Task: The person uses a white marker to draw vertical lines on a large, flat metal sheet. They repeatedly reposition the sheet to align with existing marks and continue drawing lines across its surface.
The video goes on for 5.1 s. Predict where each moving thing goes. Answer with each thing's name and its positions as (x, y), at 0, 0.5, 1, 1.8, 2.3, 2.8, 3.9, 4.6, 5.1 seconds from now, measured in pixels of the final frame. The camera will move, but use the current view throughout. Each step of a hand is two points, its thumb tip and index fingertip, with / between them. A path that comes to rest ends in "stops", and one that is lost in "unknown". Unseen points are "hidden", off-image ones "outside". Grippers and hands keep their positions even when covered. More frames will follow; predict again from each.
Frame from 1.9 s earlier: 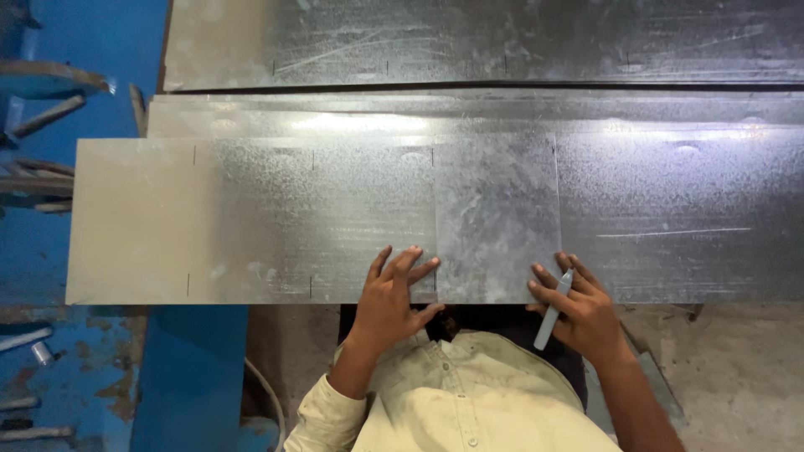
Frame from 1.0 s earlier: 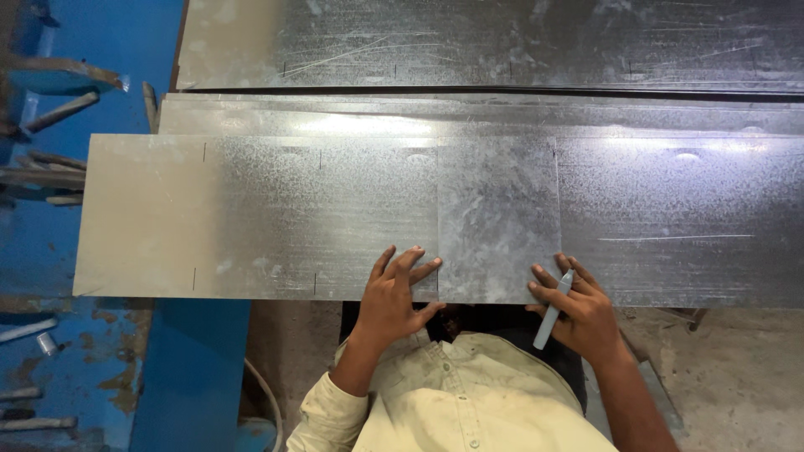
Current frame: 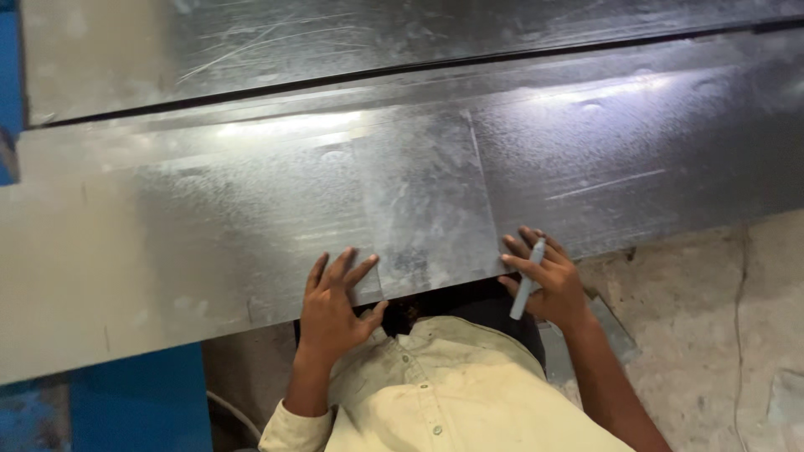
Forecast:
white-grey marker pen: (528, 280) (523, 286) (522, 282) (525, 274) (528, 273) (583, 196) (528, 279) (527, 283) (521, 277)
left hand: (385, 302)/(366, 255) (385, 298)/(358, 251) (380, 299)/(355, 256) (382, 293)/(361, 255) (384, 295)/(353, 255) (450, 267)/(432, 202) (392, 296)/(380, 246) (391, 294)/(378, 250) (383, 293)/(371, 246)
right hand: (502, 278)/(506, 257) (502, 274)/(503, 265) (498, 270)/(499, 263) (500, 269)/(500, 256) (500, 277)/(506, 258) (566, 169)/(551, 162) (499, 274)/(502, 259) (500, 273)/(501, 265) (491, 264)/(493, 260)

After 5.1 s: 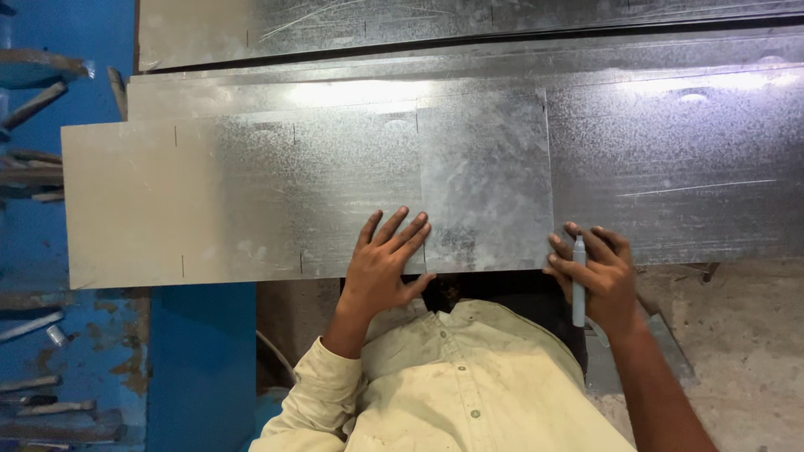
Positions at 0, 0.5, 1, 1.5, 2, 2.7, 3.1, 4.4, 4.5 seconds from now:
white-grey marker pen: (579, 281) (689, 203) (614, 136) (601, 125) (600, 138) (622, 274) (618, 273) (594, 242) (594, 241)
small rectangular metal template: (485, 181) (498, 181) (493, 186) (494, 183) (495, 181) (504, 175) (508, 175) (391, 171) (391, 171)
long galvanized metal sheet: (416, 190) (416, 190) (416, 190) (416, 190) (416, 190) (416, 190) (416, 190) (339, 177) (327, 175)
left hand: (433, 272)/(429, 225) (470, 245)/(437, 166) (506, 228)/(533, 162) (507, 222)/(534, 167) (506, 222)/(535, 163) (507, 231)/(538, 167) (509, 230)/(542, 166) (241, 251)/(250, 246) (226, 248)/(227, 245)
right hand: (549, 263)/(552, 259) (687, 173)/(664, 165) (585, 118)/(588, 130) (576, 111)/(582, 116) (581, 125)/(585, 131) (603, 250)/(604, 253) (601, 248)/(606, 250) unknown

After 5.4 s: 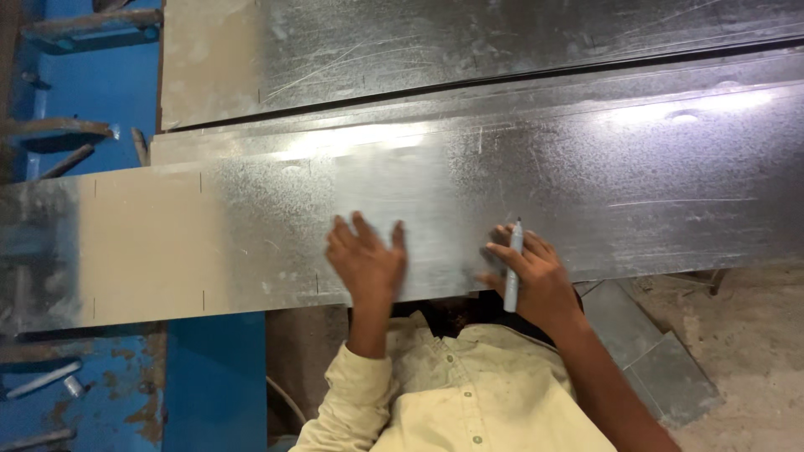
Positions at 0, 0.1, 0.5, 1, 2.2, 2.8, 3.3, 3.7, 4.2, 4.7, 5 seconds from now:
white-grey marker pen: (514, 266) (518, 274) (535, 292) (512, 270) (550, 287) (576, 289) (588, 301) (585, 299) (579, 293) (617, 283) (621, 202)
small rectangular metal template: (394, 223) (437, 227) (501, 231) (478, 215) (478, 218) (479, 214) (489, 217) (487, 216) (477, 210) (481, 211) (494, 216)
left hand: (399, 223)/(355, 210) (422, 243)/(380, 221) (431, 320)/(409, 261) (435, 310)/(421, 258) (433, 305)/(413, 264) (430, 306)/(412, 260) (434, 302)/(417, 262) (434, 302)/(418, 263) (427, 298)/(408, 261) (429, 301)/(410, 256) (466, 288)/(454, 223)
right hand: (481, 277)/(492, 246) (484, 297)/(496, 250) (500, 325)/(508, 273) (487, 309)/(483, 257) (516, 303)/(531, 267) (543, 302)/(547, 269) (560, 301)/(560, 281) (559, 299)/(557, 280) (554, 293)/(550, 273) (585, 281)/(586, 256) (613, 181)/(589, 180)

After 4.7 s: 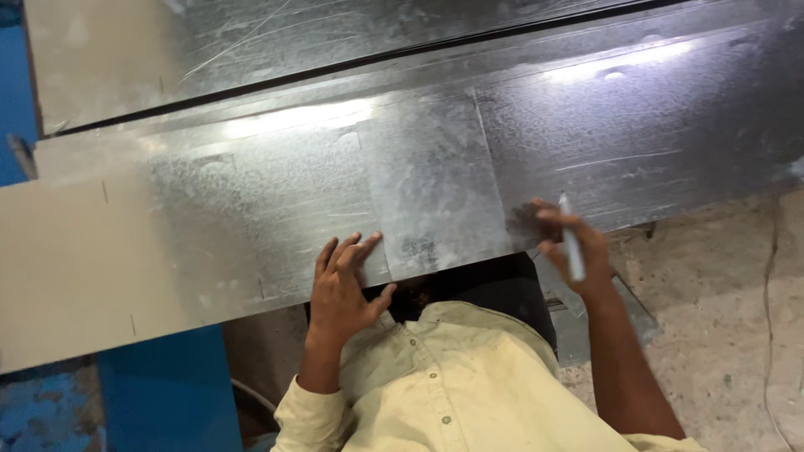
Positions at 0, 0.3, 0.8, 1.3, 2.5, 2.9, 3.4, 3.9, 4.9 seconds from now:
white-grey marker pen: (572, 239) (568, 158) (538, 111) (526, 124) (566, 241) (568, 254) (564, 236) (545, 238) (515, 243)
small rectangular metal template: (435, 185) (448, 188) (442, 194) (445, 189) (449, 175) (452, 174) (309, 216) stops
long galvanized metal sheet: (349, 207) (349, 207) (349, 207) (349, 207) (349, 207) (349, 207) (349, 207) (285, 206) (261, 211)
left hand: (394, 282)/(368, 240) (429, 263)/(409, 200) (445, 219)/(458, 168) (444, 216)/(459, 164) (445, 213)/(463, 159) (443, 213)/(463, 156) (384, 266)/(370, 252) (243, 300)/(240, 289) (137, 321)/(135, 320)
right hand: (542, 241)/(541, 216) (559, 138)/(537, 140) (510, 107)/(511, 105) (507, 116)/(504, 112) (547, 224)/(546, 221) (547, 232)/(545, 232) (550, 234)/(537, 209) (542, 211)/(522, 199) (508, 238)/(500, 222)

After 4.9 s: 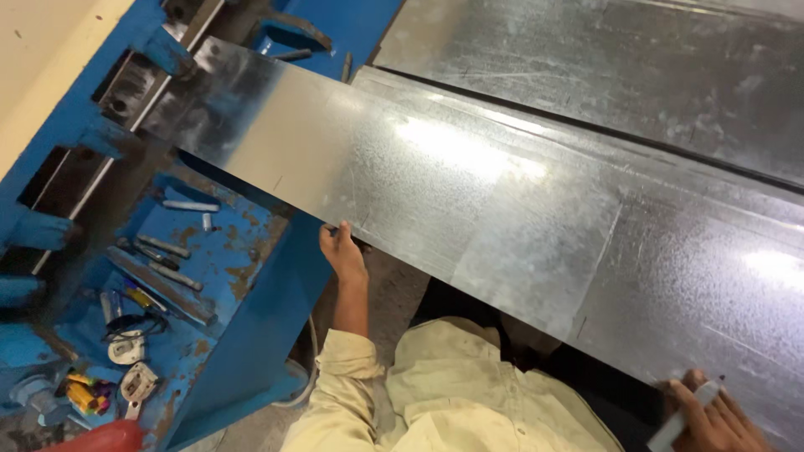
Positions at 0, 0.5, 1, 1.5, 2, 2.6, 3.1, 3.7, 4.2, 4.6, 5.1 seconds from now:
white-grey marker pen: (685, 414) (668, 425) (675, 419) (667, 397) (697, 424) (702, 414) (705, 432) stops
small rectangular metal template: (540, 246) (540, 246) (540, 246) (539, 248) (675, 318) (668, 303) stops
long galvanized metal sheet: (471, 212) (490, 231) (559, 255) (581, 266) stops
left hand: (344, 223)/(341, 222) (334, 218)/(331, 220) (358, 234)/(325, 236) (529, 255)/(501, 217) (574, 332)/(570, 279) (550, 354)/(575, 295) (554, 356)/(574, 296) stops
right hand: (678, 403)/(681, 381) (660, 397)/(662, 386) (662, 410)/(673, 400) (661, 382)/(653, 355) (643, 422)/(680, 382) (641, 408)/(683, 373) (653, 410)/(692, 397) stops

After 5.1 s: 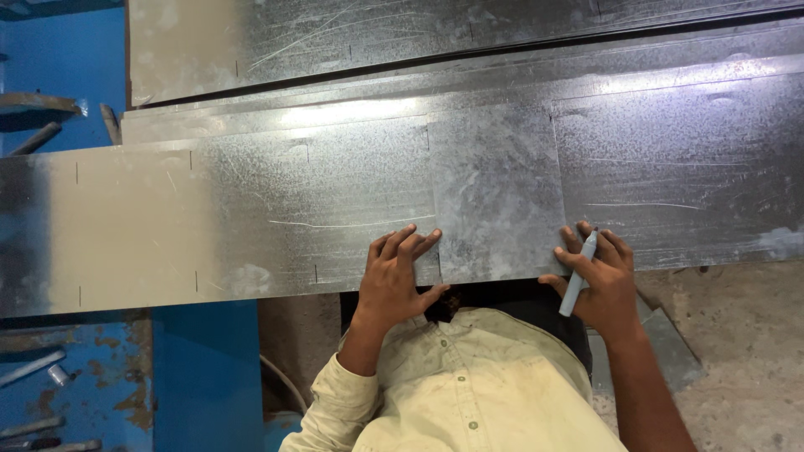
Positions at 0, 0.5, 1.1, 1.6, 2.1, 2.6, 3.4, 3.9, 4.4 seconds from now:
white-grey marker pen: (579, 272) (581, 281) (595, 281) (606, 291) (599, 289) (616, 286) (626, 147) (615, 152) (651, 235)
small rectangular metal template: (496, 192) (495, 196) (494, 196) (501, 198) (496, 196) (498, 197) (512, 208) (511, 207) (516, 197)
left hand: (449, 285)/(430, 232) (445, 287)/(431, 231) (445, 288)/(429, 235) (448, 287)/(431, 236) (445, 289)/(429, 236) (446, 291)/(421, 237) (511, 250)/(537, 181) (510, 247)/(537, 180) (523, 251)/(541, 181)
right hand: (542, 280)/(558, 252) (549, 282)/(559, 257) (558, 287)/(567, 261) (574, 284)/(578, 270) (571, 281)/(572, 269) (584, 282)/(588, 263) (593, 137)/(594, 138) (589, 142)/(588, 139) (624, 219)/(623, 218)

